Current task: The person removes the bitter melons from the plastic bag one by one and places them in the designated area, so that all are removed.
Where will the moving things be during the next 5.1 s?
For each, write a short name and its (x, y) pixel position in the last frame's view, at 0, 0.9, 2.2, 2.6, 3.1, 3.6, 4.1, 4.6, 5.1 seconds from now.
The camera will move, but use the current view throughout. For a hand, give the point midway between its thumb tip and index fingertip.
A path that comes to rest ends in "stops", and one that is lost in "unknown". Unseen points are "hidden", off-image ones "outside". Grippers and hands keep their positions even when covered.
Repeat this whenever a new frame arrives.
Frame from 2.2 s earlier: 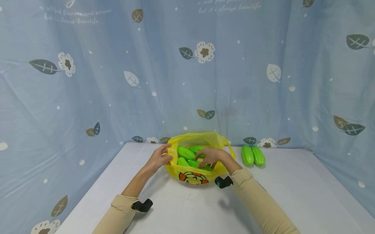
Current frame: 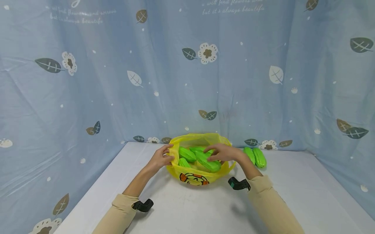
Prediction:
green bitter melon: (209, 162) (221, 159) (240, 157) (246, 155) (253, 153) (260, 152) (266, 151) (269, 152) (271, 154)
right hand: (205, 157) (219, 155) (240, 153) (245, 151) (253, 148) (260, 147) (267, 147) (272, 148) (273, 151)

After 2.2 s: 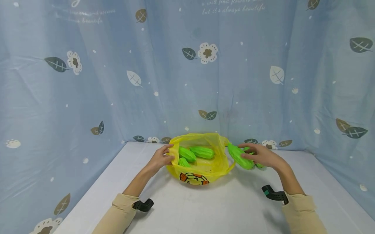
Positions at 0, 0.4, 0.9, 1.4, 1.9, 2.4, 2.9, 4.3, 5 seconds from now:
green bitter melon: (240, 157) (246, 155) (253, 153) (259, 152) (265, 151) (269, 151) (270, 153) (267, 158) (265, 158)
right hand: (240, 153) (245, 150) (253, 148) (260, 147) (267, 147) (271, 147) (273, 150) (269, 155) (267, 155)

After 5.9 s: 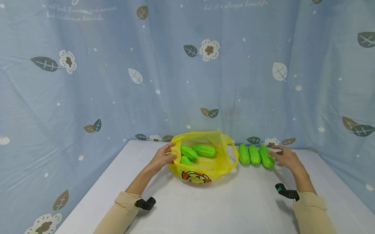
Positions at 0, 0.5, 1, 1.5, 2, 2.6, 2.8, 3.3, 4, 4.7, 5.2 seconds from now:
right hand: (272, 151) (270, 148) (266, 143) (257, 143) (242, 149) (218, 148) (212, 151) (200, 155) (187, 160) (183, 164) (183, 164)

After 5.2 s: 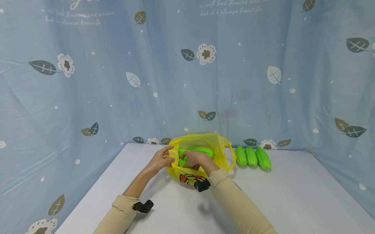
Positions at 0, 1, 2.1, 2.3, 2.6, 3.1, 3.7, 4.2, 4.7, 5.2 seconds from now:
green bitter melon: (182, 162) (185, 162) (203, 159) (211, 160) (219, 162) (233, 165) (245, 169) (248, 174) stops
right hand: (180, 165) (182, 163) (198, 156) (205, 156) (214, 158) (228, 161) (241, 165) (244, 170) stops

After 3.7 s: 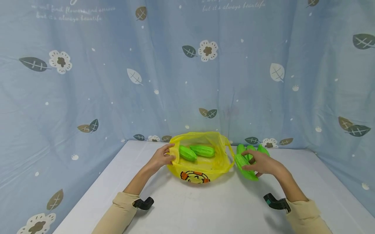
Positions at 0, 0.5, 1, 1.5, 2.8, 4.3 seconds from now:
green bitter melon: (246, 168) (249, 172) (248, 174) (248, 175) stops
right hand: (242, 164) (245, 168) (245, 170) (245, 170) (245, 166) (227, 145)

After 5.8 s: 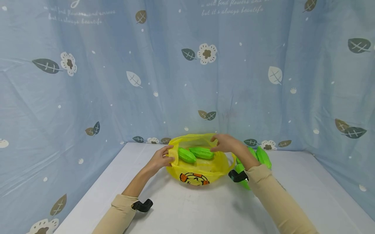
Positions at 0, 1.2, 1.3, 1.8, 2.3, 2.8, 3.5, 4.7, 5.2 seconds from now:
right hand: (209, 148) (201, 150) stops

